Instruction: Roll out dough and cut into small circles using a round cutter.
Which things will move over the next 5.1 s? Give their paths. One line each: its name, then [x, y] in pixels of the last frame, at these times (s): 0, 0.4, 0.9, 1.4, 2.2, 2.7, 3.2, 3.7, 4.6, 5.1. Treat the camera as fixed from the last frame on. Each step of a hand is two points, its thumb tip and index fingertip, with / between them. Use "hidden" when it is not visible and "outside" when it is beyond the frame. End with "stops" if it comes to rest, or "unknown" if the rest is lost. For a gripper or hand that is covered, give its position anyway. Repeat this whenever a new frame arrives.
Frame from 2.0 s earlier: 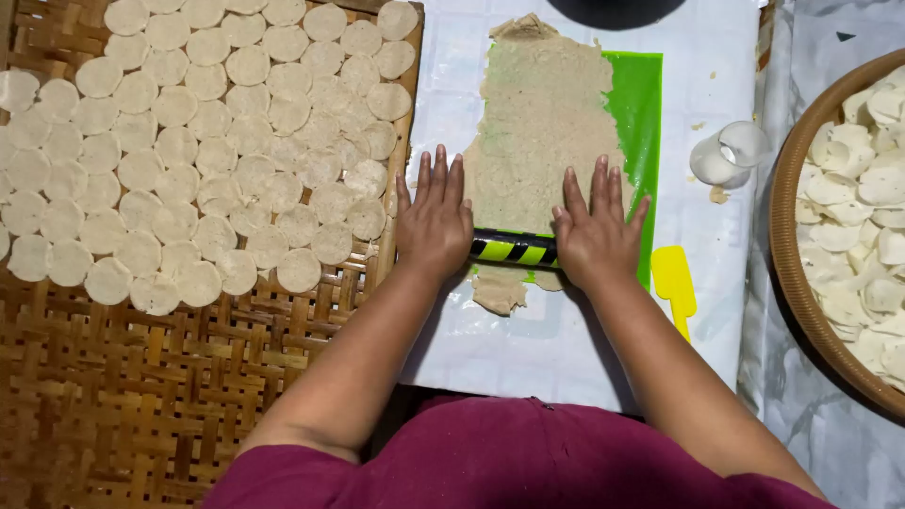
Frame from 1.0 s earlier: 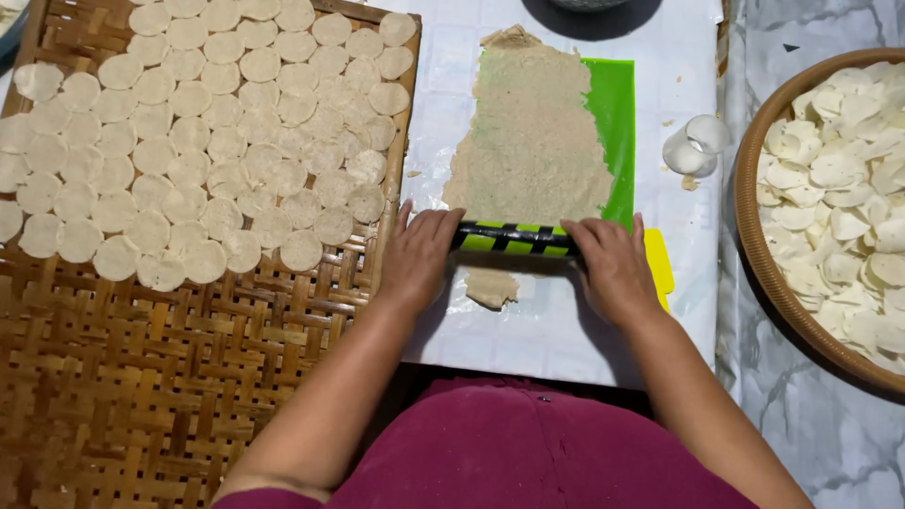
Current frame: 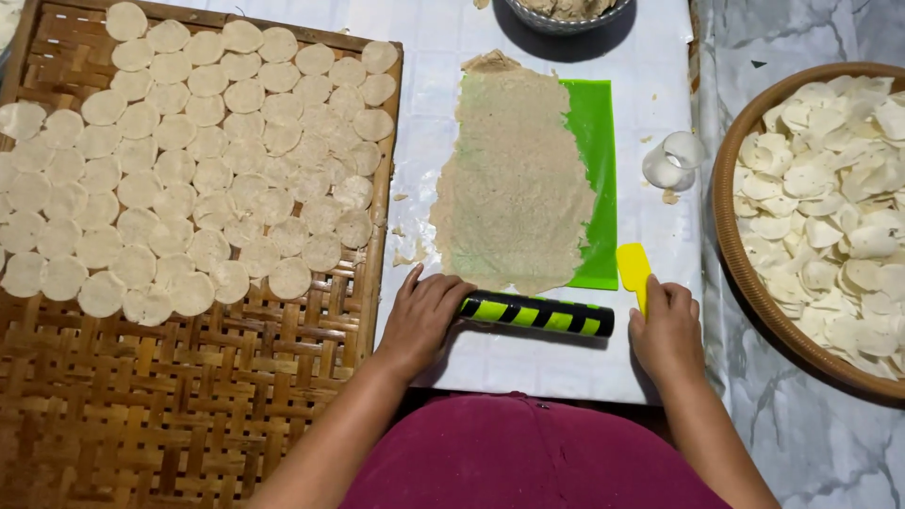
green and black striped rolling pin: [520, 312] [501, 342] [493, 343] [489, 348] [494, 344] [602, 315] [595, 306] [558, 257] [546, 252] [531, 239]
yellow plastic spatula: [639, 283] [624, 299] [591, 284] [518, 279] [528, 315] [638, 296] [668, 266] [667, 273] [667, 273] [657, 257]
small scrap of dough: [478, 301] [478, 301] [478, 301] [478, 301] [470, 303] [589, 264] [580, 241] [580, 241] [580, 241] hidden
left hand: [467, 317]/[473, 285] [446, 341]/[457, 314] [459, 354]/[455, 314] [454, 353]/[454, 316] [456, 346]/[458, 313] [569, 282]/[582, 272] [543, 289]/[550, 268] [526, 263]/[524, 219] [488, 253]/[503, 224] [497, 256]/[503, 210]
right hand: [633, 316]/[651, 282] [609, 303]/[606, 294] [578, 282]/[579, 284] [504, 279]/[508, 283] [516, 318]/[529, 316] [631, 303]/[644, 306] [676, 289]/[686, 258] [586, 266]/[614, 225] [599, 277]/[596, 241] [657, 288]/[662, 257]

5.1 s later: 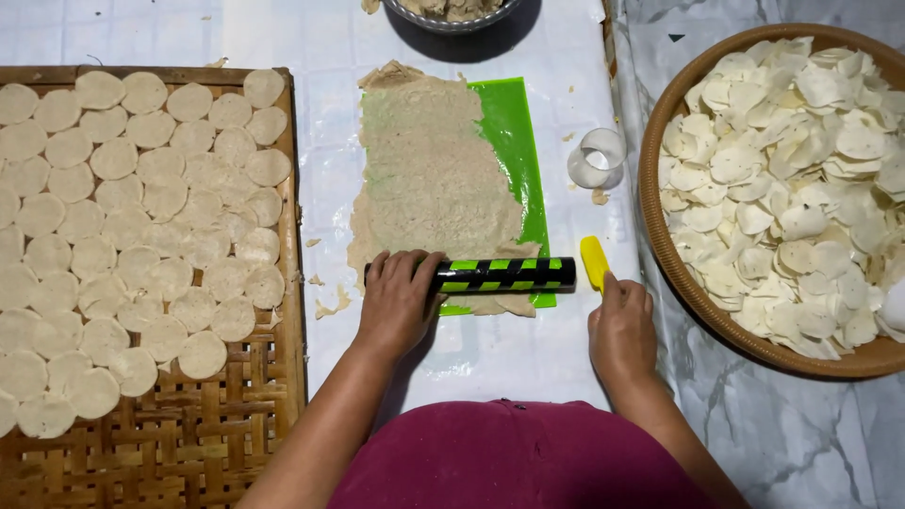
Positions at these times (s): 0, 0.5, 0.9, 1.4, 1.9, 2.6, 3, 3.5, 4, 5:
green and black striped rolling pin: [474, 276] [476, 262] [486, 268] [491, 259] [492, 254] [497, 290] [501, 307] [486, 239] [484, 216] [486, 171]
yellow plastic spatula: [601, 276] [646, 236] [708, 242] stops
left hand: [442, 297]/[441, 251] [451, 285]/[450, 240] [460, 288]/[464, 245] [472, 238]/[461, 205] [470, 239]/[456, 201] [461, 268]/[450, 230] [456, 327]/[456, 290] [458, 227]/[448, 189] [452, 177]/[441, 140] [452, 144]/[438, 115]
right hand: [607, 305]/[606, 275] [652, 264]/[656, 243] [634, 242]/[631, 223] [525, 226]/[541, 197] [522, 235]/[535, 194] [528, 266]/[540, 226] [551, 324]/[546, 285] [508, 227]/[538, 195] [503, 198]/[532, 155] [488, 154]/[519, 120]

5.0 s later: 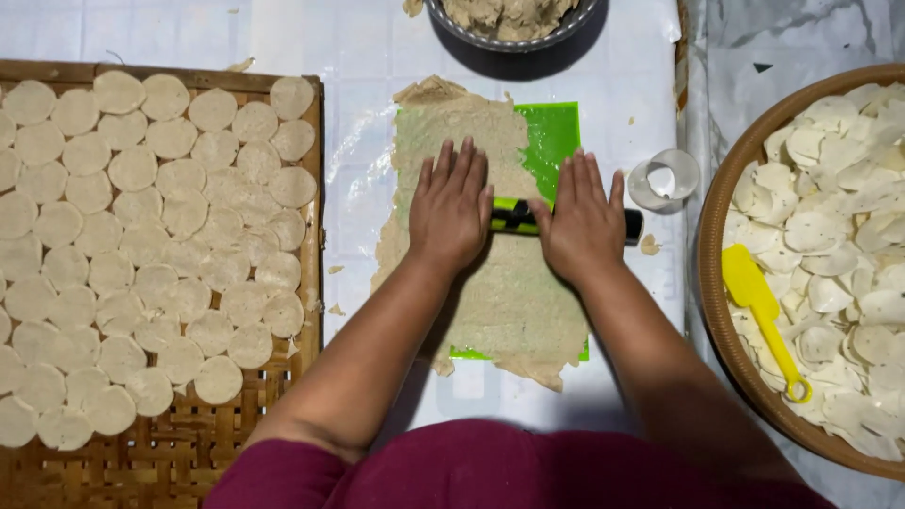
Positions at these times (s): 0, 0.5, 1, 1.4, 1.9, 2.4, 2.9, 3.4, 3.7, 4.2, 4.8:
green and black striped rolling pin: [526, 216] [524, 235] [506, 234] [520, 185] [516, 168] [518, 141] [508, 185] [504, 134] [513, 129] [509, 88] [500, 99]
left hand: [494, 188]/[481, 153] [487, 255]/[490, 209] [477, 237]/[463, 193] [490, 126]/[466, 96] [487, 164]/[466, 117] [467, 166]/[469, 118] [466, 199]/[456, 152] [471, 76]/[445, 43] [450, 152]/[434, 104] [470, 56]/[429, 34] [445, 119]/[440, 86]
right hand: [530, 199]/[566, 162] [562, 250]/[580, 213] [524, 242]/[562, 201] [543, 128]/[568, 105] [526, 168]/[566, 130] [566, 167]/[561, 124] [524, 210]/[552, 161] [526, 93]/[550, 73] [508, 161]/[541, 115] [509, 55]/[544, 58] [744, 340]/[781, 319]

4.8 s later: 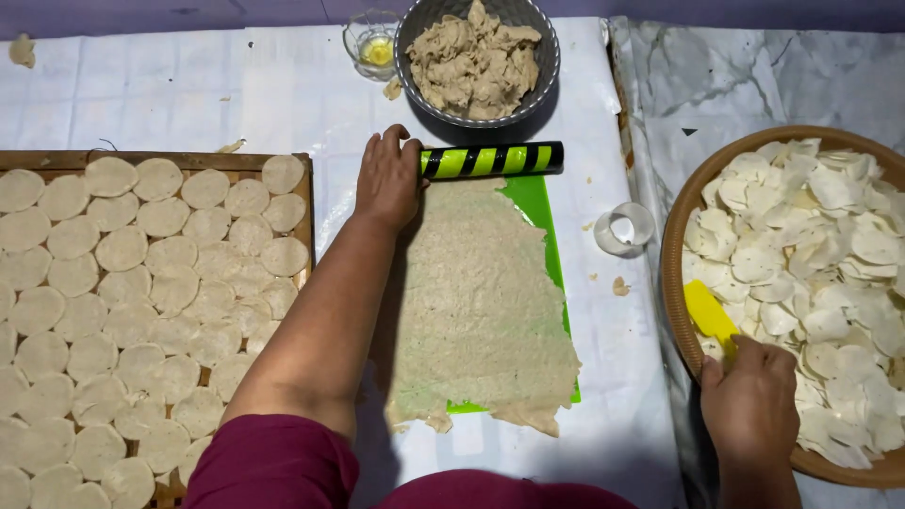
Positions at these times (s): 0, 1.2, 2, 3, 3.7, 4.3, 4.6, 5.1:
green and black striped rolling pin: [470, 161] [453, 170] [462, 158] [406, 254] [402, 232] stops
yellow plastic spatula: [724, 332] [748, 343] [616, 249] [448, 150] [570, 150] [630, 277] [641, 295] [591, 343]
gray bowl of dough: [477, 59] [533, 27] [532, 38] stops
small scrap of dough: [410, 153] [410, 153] hidden [395, 144] [417, 144] [409, 95] [511, 189] [522, 238]
left hand: [421, 180]/[415, 152] [505, 90]/[483, 82] [447, 179]/[437, 153] [412, 291]/[399, 251] [411, 156]/[400, 136] [404, 114]/[405, 95] [500, 181]/[519, 172] [516, 214]/[530, 209]
right hand: [710, 366]/[739, 344] [750, 377]/[762, 385] [621, 277]/[622, 263] [447, 153]/[449, 161] [561, 154]/[568, 163] [635, 294]/[642, 295] [643, 314]/[650, 312] [602, 365]/[586, 324]

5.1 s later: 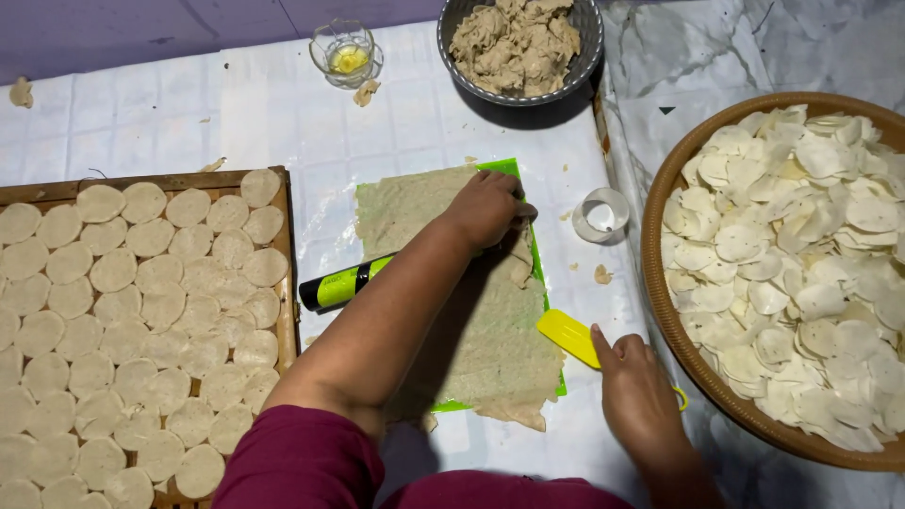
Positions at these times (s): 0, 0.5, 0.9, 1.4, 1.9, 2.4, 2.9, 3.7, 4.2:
green and black striped rolling pin: [385, 274] [398, 264] [400, 263] [447, 252] [456, 256] [466, 286] [473, 293] [480, 325] [474, 363]
yellow plastic spatula: [601, 355] [571, 359] [571, 359] [571, 359] [571, 359] [576, 362] [557, 392] stops
small scrap of dough: [520, 254] [504, 220] stops
left hand: [516, 223]/[531, 216] [465, 249]/[446, 214] [415, 286]/[399, 247] [482, 279]/[463, 230] [479, 241]/[458, 205] [459, 292]/[460, 253] [461, 228]/[439, 195] [450, 246]/[422, 209] [443, 323]/[433, 285]
right hand: [616, 373]/[596, 330] [585, 224]/[578, 182] [536, 218]/[527, 207] [508, 236]/[520, 197] [507, 233]/[533, 194] [583, 359]/[592, 348] [534, 226]/[534, 201] [516, 241]/[524, 211] [518, 316]/[520, 280]

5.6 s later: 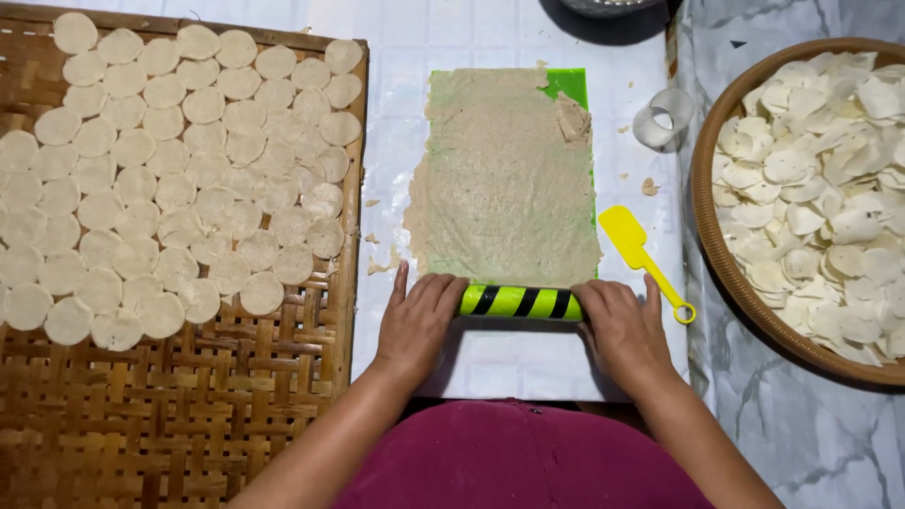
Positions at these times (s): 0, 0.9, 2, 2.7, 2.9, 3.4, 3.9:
green and black striped rolling pin: [519, 303] [524, 126] [528, 132] [525, 92] [526, 100] [526, 63] [531, 61]
left hand: [451, 308]/[465, 277] [493, 109]/[478, 90] [482, 156]/[470, 119] [491, 79]/[471, 46] [487, 103]/[469, 66] [486, 17]/outside [498, 28]/[483, 3]
right hand: [581, 326]/[574, 288] [555, 118]/[587, 86] [552, 181]/[587, 143] [538, 99]/[587, 63] [537, 133]/[586, 88] [548, 43]/[580, 24] [545, 64]/[591, 31]

